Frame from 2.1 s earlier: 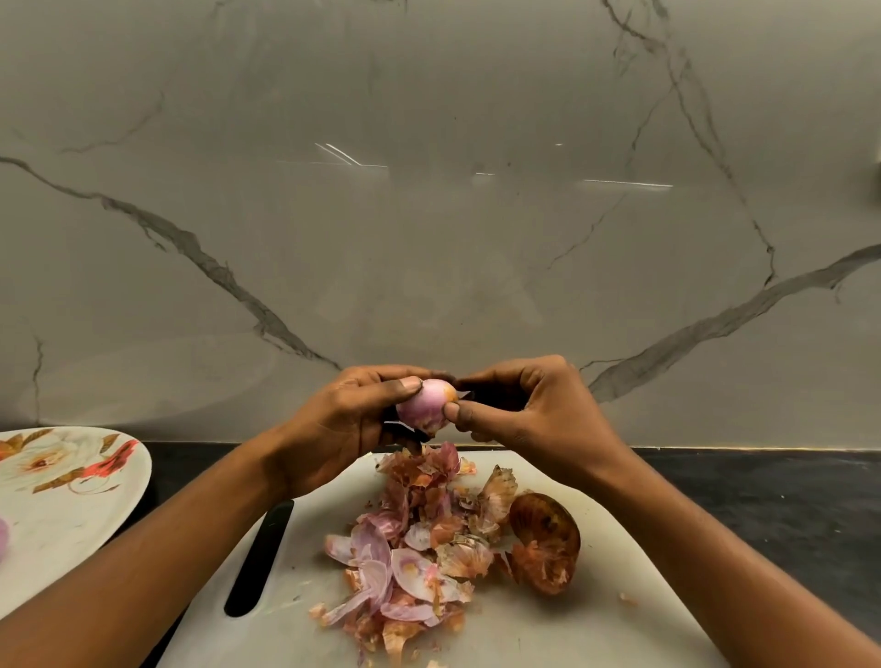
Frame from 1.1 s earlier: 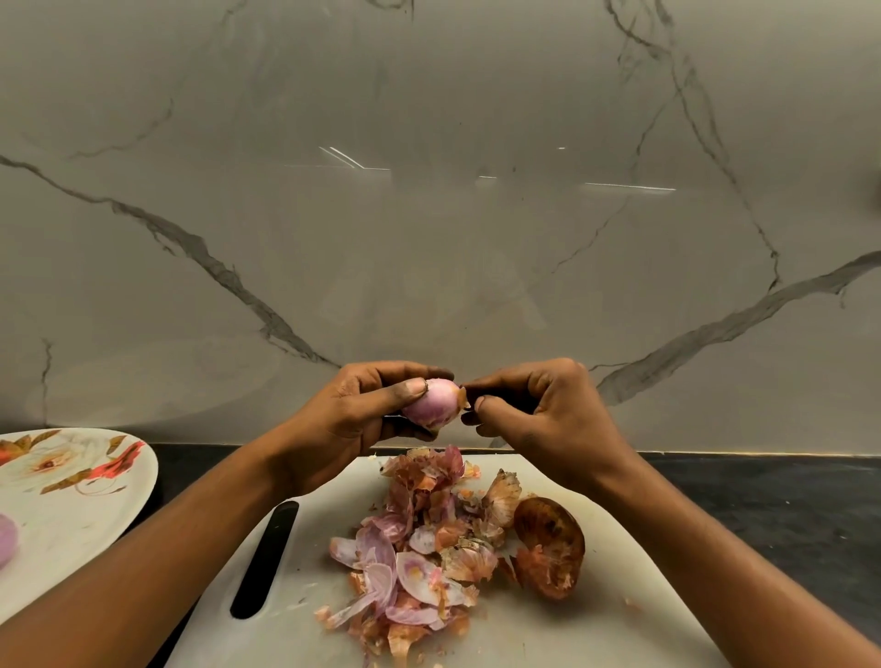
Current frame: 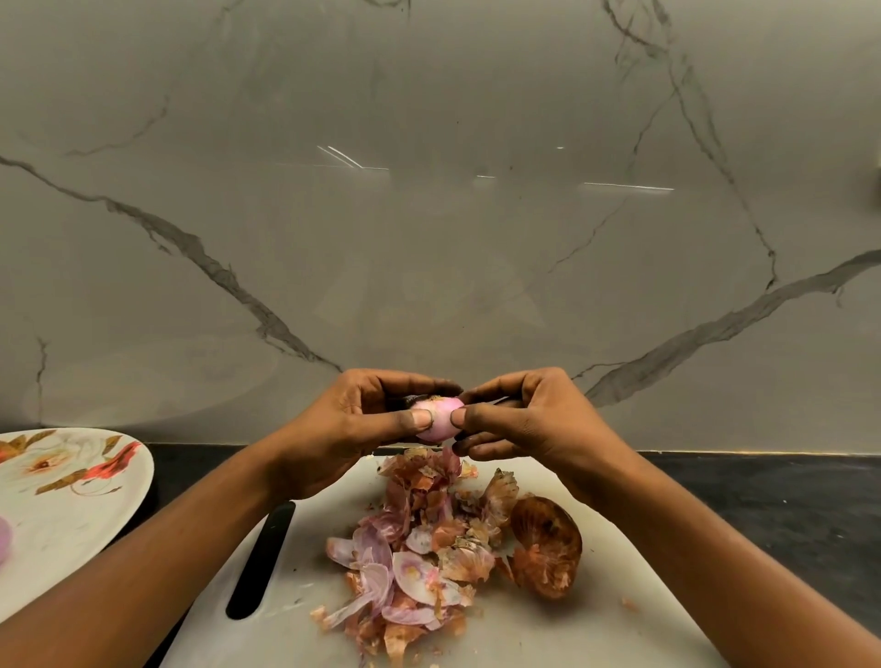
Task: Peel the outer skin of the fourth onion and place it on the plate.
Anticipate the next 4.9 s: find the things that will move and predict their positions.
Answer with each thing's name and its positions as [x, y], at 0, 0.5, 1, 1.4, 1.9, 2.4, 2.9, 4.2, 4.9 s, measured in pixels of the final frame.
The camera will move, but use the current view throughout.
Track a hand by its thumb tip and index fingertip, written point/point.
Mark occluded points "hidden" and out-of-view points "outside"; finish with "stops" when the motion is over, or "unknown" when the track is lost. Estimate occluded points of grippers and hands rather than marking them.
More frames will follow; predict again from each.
small pink onion: [438, 419] [435, 404] [436, 404] [437, 411] [432, 401] [433, 402] [434, 401] [442, 402] [437, 413]
left hand: [424, 419]/[448, 389] [418, 409]/[443, 377] [420, 411]/[443, 378] [428, 424]/[443, 382] [425, 414]/[439, 372] [430, 417]/[438, 373] [428, 416]/[437, 368] [427, 397]/[452, 380] [428, 402]/[451, 390]
right hand: [460, 421]/[462, 402] [471, 406]/[464, 399] [475, 410]/[466, 399] [462, 417]/[466, 407] [464, 409]/[465, 408] [477, 404]/[476, 407] [467, 414]/[466, 411] [460, 410]/[461, 393] [456, 413]/[454, 411]

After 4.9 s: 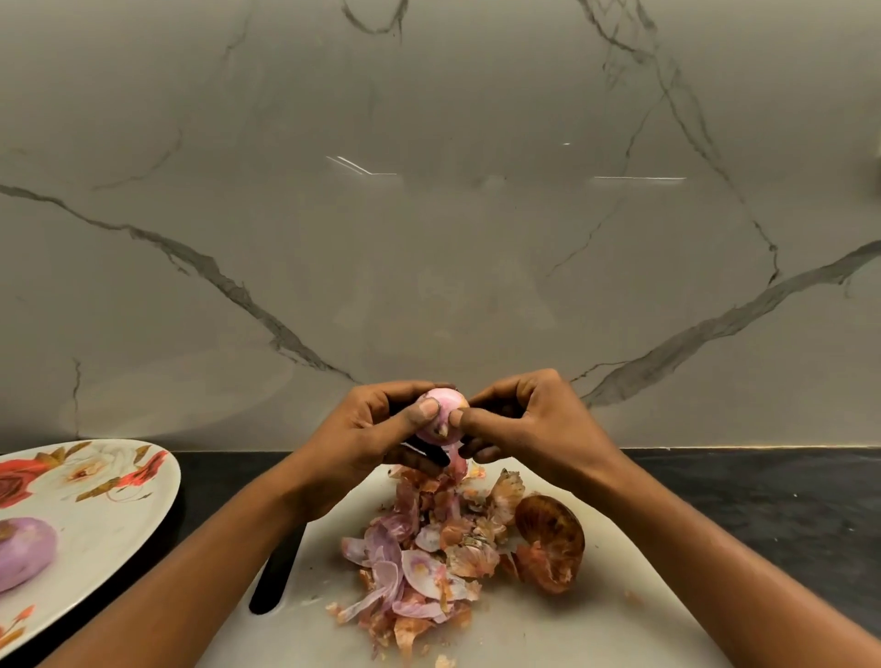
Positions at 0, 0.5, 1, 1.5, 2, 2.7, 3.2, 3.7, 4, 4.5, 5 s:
small pink onion: [442, 416] [442, 409] [427, 399] [423, 404] [417, 406] [425, 408] [411, 382] [423, 397] [427, 399] [430, 402] [417, 394]
left hand: [432, 405]/[455, 393] [426, 397]/[452, 383] [411, 382]/[443, 377] [397, 387]/[439, 380] [390, 387]/[425, 383] [445, 432]/[431, 381] [398, 363]/[406, 355] [404, 378]/[426, 367] [407, 386]/[430, 368] [420, 405]/[428, 372] [392, 369]/[425, 365]
right hand: [460, 415]/[458, 413] [480, 405]/[463, 407] [474, 399]/[463, 390] [470, 400]/[457, 389] [477, 388]/[467, 382] [464, 407]/[453, 394] [474, 413]/[467, 396] [462, 414]/[456, 384] [477, 396]/[467, 380] [473, 390]/[465, 374] [482, 392]/[467, 400]

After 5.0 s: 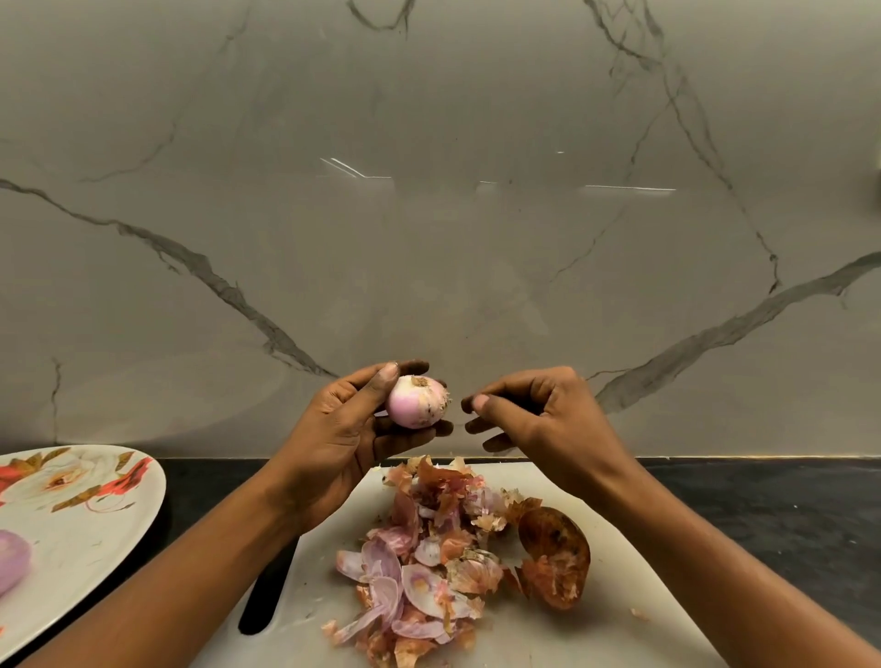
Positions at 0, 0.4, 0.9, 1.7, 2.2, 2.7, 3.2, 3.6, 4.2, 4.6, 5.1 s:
small pink onion: [417, 402] [420, 397] [434, 418] [435, 421] [435, 416] [430, 415] [431, 416] [427, 406] [440, 416] stops
left hand: [392, 376]/[426, 372] [408, 384]/[430, 374] [426, 405]/[444, 393] [425, 404]/[443, 391] [422, 405]/[438, 387] [425, 407]/[438, 389] [421, 407]/[436, 389] [418, 400]/[434, 374] [432, 430]/[445, 379] stops
right hand: [484, 401]/[469, 409] [491, 405]/[466, 407] [457, 424]/[448, 400] [472, 407]/[461, 406] [467, 408]/[457, 395] [457, 423]/[449, 397] [478, 408]/[463, 407] [489, 387]/[486, 423] [462, 421]/[464, 427] [453, 423]/[459, 426] [460, 418]/[458, 422]

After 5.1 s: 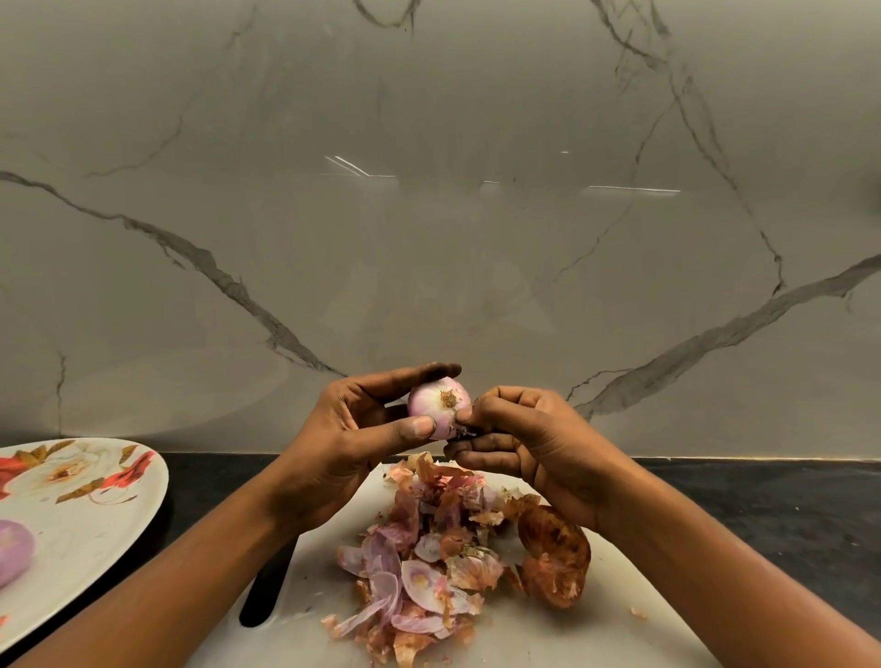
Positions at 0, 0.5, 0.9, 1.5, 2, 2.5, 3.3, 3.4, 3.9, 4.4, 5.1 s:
small pink onion: [439, 408] [437, 404] [438, 403] [436, 398] [435, 399] [432, 396] [431, 402] [433, 405] [428, 393] [431, 400] [429, 400]
left hand: [430, 427]/[447, 374] [429, 425]/[445, 370] [429, 424]/[445, 368] [424, 411]/[440, 367] [427, 415]/[442, 365] [429, 410]/[439, 365] [424, 422]/[437, 370] [422, 427]/[439, 372] [416, 384]/[433, 366] [411, 386]/[434, 373] [409, 382]/[439, 375]
right hand: [461, 415]/[459, 419] [455, 422]/[459, 417] [464, 434]/[464, 418] [464, 436]/[467, 413] [464, 425]/[466, 413] [467, 422]/[467, 412] [470, 411]/[463, 416] [466, 414]/[462, 416] [483, 404]/[467, 407] [459, 419]/[457, 385] [477, 403]/[477, 382]

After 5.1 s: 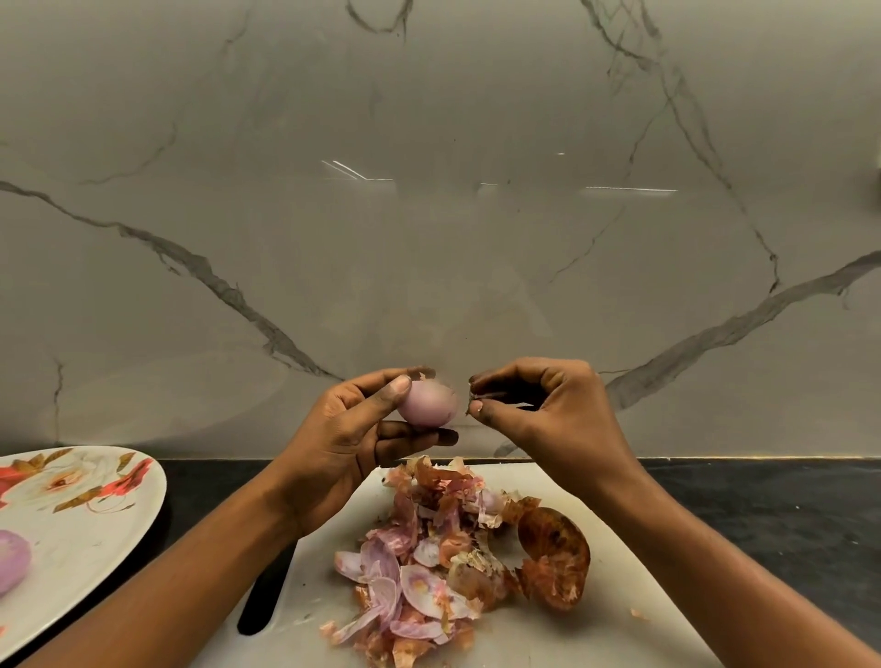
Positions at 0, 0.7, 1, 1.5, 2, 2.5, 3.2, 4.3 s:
small pink onion: [427, 404] [411, 390] [423, 403] [429, 411] [407, 393] [415, 404] [422, 411] [423, 408]
left hand: [406, 386]/[436, 378] [387, 372]/[422, 370] [418, 402]/[435, 380] [421, 403]/[445, 386] [383, 376]/[420, 379] [405, 382]/[420, 380] [420, 414]/[430, 389] [422, 409]/[431, 387]
right hand: [474, 406]/[474, 385] [474, 419]/[468, 407] [475, 407]/[460, 392] [469, 400]/[459, 386] [495, 414]/[474, 449] [460, 446]/[466, 450] [456, 420]/[450, 396] [458, 419]/[451, 398]

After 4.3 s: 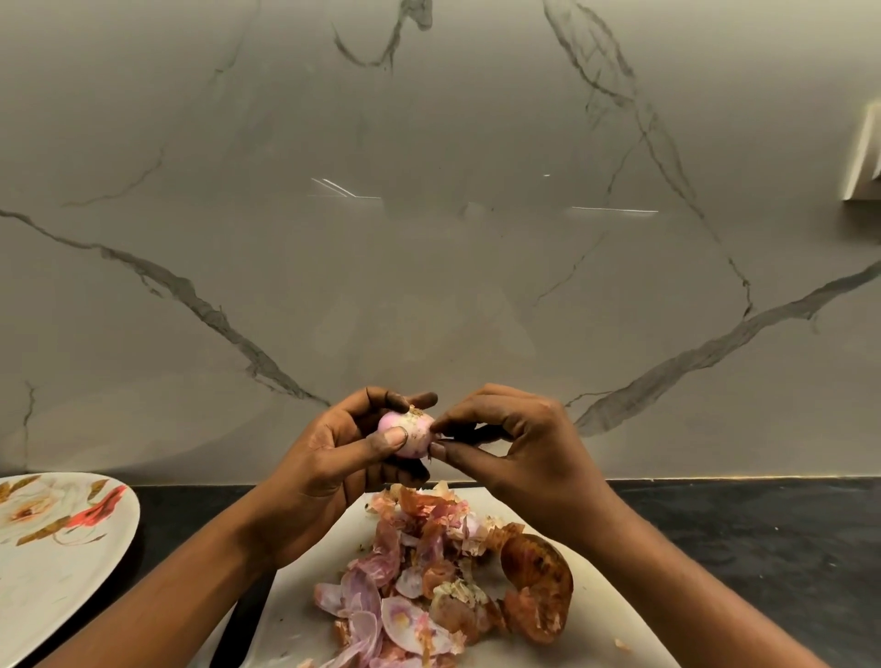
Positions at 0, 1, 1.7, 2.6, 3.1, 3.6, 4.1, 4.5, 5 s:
small pink onion: [406, 434] [405, 430] [404, 431] [403, 444] [396, 438] [389, 418] [404, 429] [416, 436] [409, 423]
left hand: [404, 436]/[414, 412] [399, 424]/[403, 404] [383, 412]/[416, 403] [410, 432]/[425, 422] [390, 433]/[403, 405] [373, 407]/[406, 387] [381, 409]/[419, 396] [391, 415]/[433, 403] [383, 407]/[415, 390]
right hand: [441, 445]/[434, 423] [447, 441]/[436, 427] [443, 438]/[435, 412] [439, 449]/[434, 427] [477, 410]/[472, 408] [463, 420]/[462, 461] [438, 446]/[432, 422] [449, 434]/[447, 431] [463, 429]/[461, 453]

